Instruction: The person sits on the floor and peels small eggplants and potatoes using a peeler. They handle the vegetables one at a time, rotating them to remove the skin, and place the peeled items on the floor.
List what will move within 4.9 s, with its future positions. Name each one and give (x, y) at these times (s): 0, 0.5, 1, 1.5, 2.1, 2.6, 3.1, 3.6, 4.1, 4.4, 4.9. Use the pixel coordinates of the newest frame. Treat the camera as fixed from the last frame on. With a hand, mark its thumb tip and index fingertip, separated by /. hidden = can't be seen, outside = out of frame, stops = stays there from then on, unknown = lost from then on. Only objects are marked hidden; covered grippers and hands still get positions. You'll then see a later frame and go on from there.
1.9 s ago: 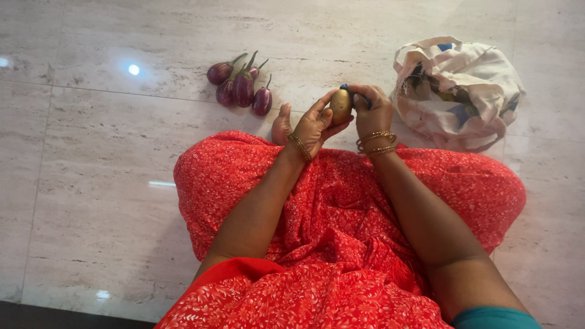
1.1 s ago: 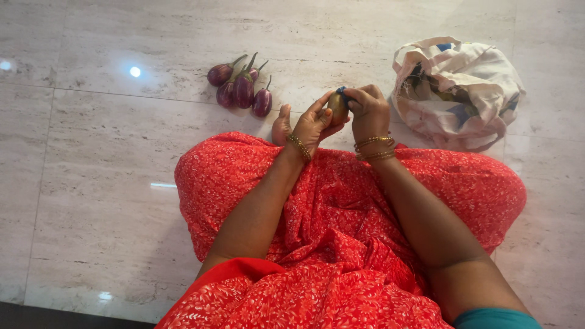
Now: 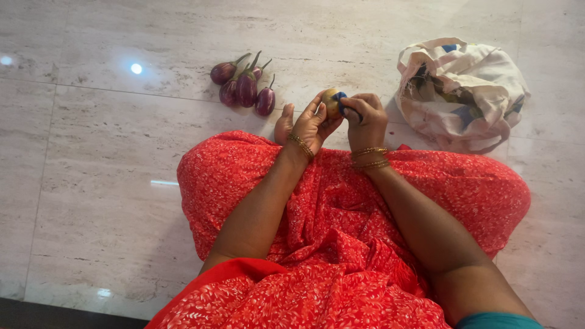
small dark blue cloth: (343, 102) (328, 108) (334, 103) (336, 107) (335, 101) (342, 96) (351, 94) (354, 98) (337, 109) (345, 97) (336, 103)
left hand: (322, 104)/(326, 93) (318, 103)/(325, 94) (322, 101)/(328, 91) (317, 99)/(331, 93) (324, 103)/(328, 92) (334, 110)/(332, 90) (334, 111)/(333, 90) (325, 104)/(329, 91) (324, 102)/(332, 96) (328, 105)/(333, 94) (317, 99)/(333, 102)
right hand: (343, 106)/(343, 99) (329, 119)/(328, 117) (337, 111)/(337, 107) (338, 115)/(337, 105) (338, 106)/(338, 104) (347, 96)/(343, 92) (351, 99)/(348, 89) (351, 100)/(349, 92) (338, 106)/(337, 102) (347, 99)/(345, 93) (339, 111)/(339, 103)

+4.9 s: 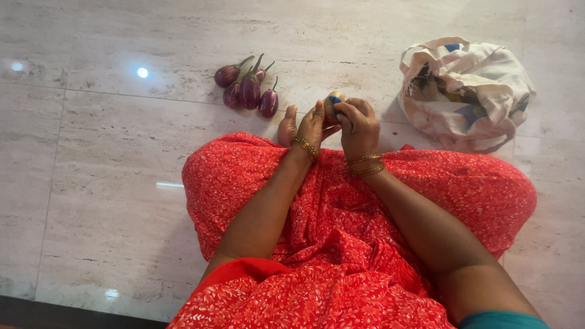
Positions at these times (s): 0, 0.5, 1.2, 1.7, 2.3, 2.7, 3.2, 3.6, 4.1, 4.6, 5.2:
small brown potato: (334, 106) (334, 104) (336, 102) (342, 107) (336, 104) (330, 105) (329, 107) (330, 102) (278, 61) (274, 64) (285, 47)
small dark blue cloth: (336, 104) (345, 104) (343, 106) (357, 95) (355, 101) (348, 108) (337, 114) (348, 103) (349, 104) (355, 103) (393, 98)
left hand: (318, 100)/(334, 103) (323, 102)/(335, 97) (326, 105)/(336, 99) (334, 110)/(340, 99) (321, 104)/(335, 101) (318, 106)/(324, 101) (315, 102)/(327, 100) (318, 95)/(325, 95) (285, 65)/(273, 50) (280, 69)/(274, 53) (289, 51)/(284, 30)
right hand: (340, 113)/(339, 105) (345, 111)/(345, 102) (342, 105)/(342, 98) (351, 97)/(351, 89) (350, 98)/(351, 91) (344, 108)/(346, 100) (337, 116)/(337, 108) (345, 103)/(344, 95) (348, 104)/(349, 95) (356, 101)/(356, 94) (401, 93)/(400, 85)

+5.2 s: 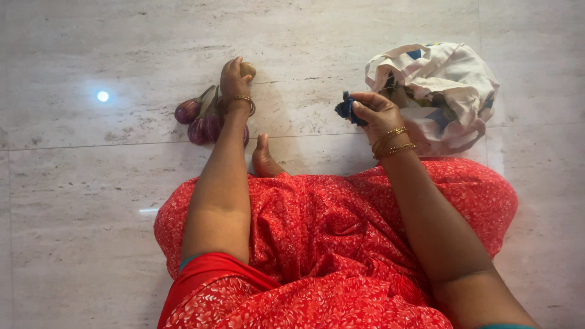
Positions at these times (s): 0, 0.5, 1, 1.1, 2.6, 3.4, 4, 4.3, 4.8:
small brown potato: hidden hidden hidden hidden (316, 117) (307, 113) (305, 113) (315, 118) (308, 115)
small dark blue cloth: (349, 109) (374, 125) hidden hidden (318, 105) (304, 116) (306, 108) (313, 102) (312, 101)
cream cloth tote bag: (432, 99) (432, 99) (429, 86) (426, 88) (419, 89) stops
left hand: (248, 76)/(240, 58) (278, 75)/(273, 52) (310, 95)/(309, 78) (320, 113)/(318, 96) (309, 118)/(313, 104) (303, 118)/(302, 102) (298, 117)/(300, 102) (309, 121)/(309, 105) (297, 117)/(301, 103)
right hand: (355, 104)/(353, 96) (365, 119)/(370, 114) (425, 71)/(424, 59) (417, 77)/(422, 72) (314, 102)/(316, 97) (313, 118)/(309, 116) (316, 119)/(307, 106) (320, 102)/(312, 96) (321, 107)/(315, 98)

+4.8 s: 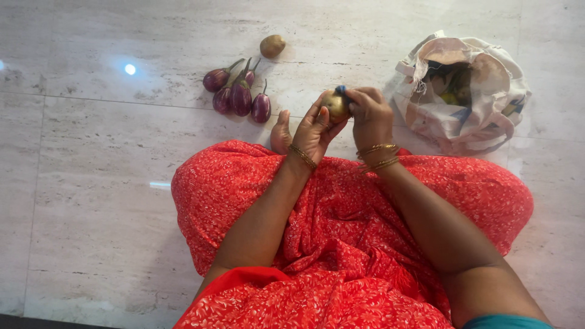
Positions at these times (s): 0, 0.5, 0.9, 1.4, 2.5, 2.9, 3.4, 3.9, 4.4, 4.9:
small dark blue cloth: (343, 93) (335, 99) (346, 93) (335, 98) (349, 92) (340, 94) (333, 101) (346, 95) (348, 100) (333, 106)
left hand: (324, 108)/(329, 93) (326, 109)/(329, 93) (344, 123)/(338, 93) (330, 111)/(331, 95) (332, 113)/(333, 93) (332, 113)/(334, 95) (322, 106)/(323, 94) stops
right hand: (351, 101)/(347, 91) (343, 115)/(337, 104) (357, 99)/(347, 93) (339, 109)/(335, 102) (357, 104)/(353, 95) (349, 100)/(342, 96) (333, 117)/(329, 108) (350, 105)/(345, 88) (348, 105)/(345, 95) (339, 114)/(333, 113)

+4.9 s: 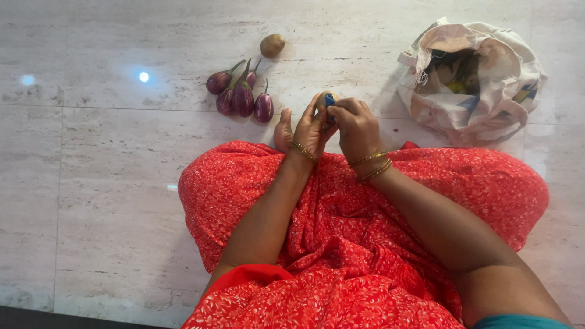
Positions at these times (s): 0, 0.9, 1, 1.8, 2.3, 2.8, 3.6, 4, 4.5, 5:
small brown potato: (326, 106) (330, 105) (334, 105) (337, 110) (331, 105) (326, 101) (324, 102) (332, 104) (341, 112) (338, 111)
small dark blue cloth: (330, 103) (336, 100) (339, 95) (344, 95) (330, 96) (323, 104) (333, 102) (342, 93) (346, 94) (348, 96)
left hand: (322, 106)/(322, 95) (316, 105)/(331, 98) (321, 104)/(335, 101) (323, 108)/(338, 104) (321, 104)/(336, 101) (313, 99)/(328, 92) (310, 103)/(319, 90) (318, 103)/(326, 90) (340, 116)/(337, 93) (342, 117)/(337, 98)
right hand: (336, 111)/(331, 109) (342, 111)/(338, 101) (345, 101)/(341, 94) (351, 99)/(343, 89) (325, 109)/(324, 103) (324, 127)/(318, 111) (339, 113)/(333, 101) (347, 96)/(341, 90) (355, 96)/(344, 94) (339, 101)/(336, 96)

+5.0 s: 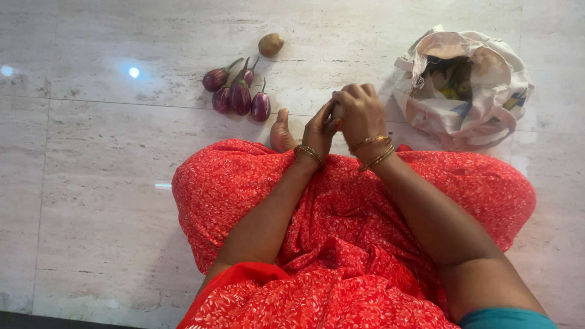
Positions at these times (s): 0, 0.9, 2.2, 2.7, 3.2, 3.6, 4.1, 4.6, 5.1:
small brown potato: (336, 113) (331, 106) (325, 106) (325, 104) (327, 106) (325, 103) stops
small dark blue cloth: (347, 98) (350, 102) (328, 101) (324, 100) (343, 99) (327, 104) (320, 108) (337, 99) (320, 112)
left hand: (340, 119)/(335, 101) (316, 106)/(324, 97) (308, 104)/(322, 97) (308, 104)/(318, 98) (311, 103)/(322, 99) (312, 106)/(316, 94) (312, 108)/(318, 95) (313, 104)/(316, 94) (309, 106)/(311, 94)
right hand: (338, 102)/(335, 97) (348, 103)/(343, 90) (324, 119)/(321, 107) (326, 124)/(319, 106) (345, 103)/(338, 89) (326, 126)/(321, 109) (318, 130)/(313, 118) (343, 107)/(340, 103) (328, 122)/(324, 122)

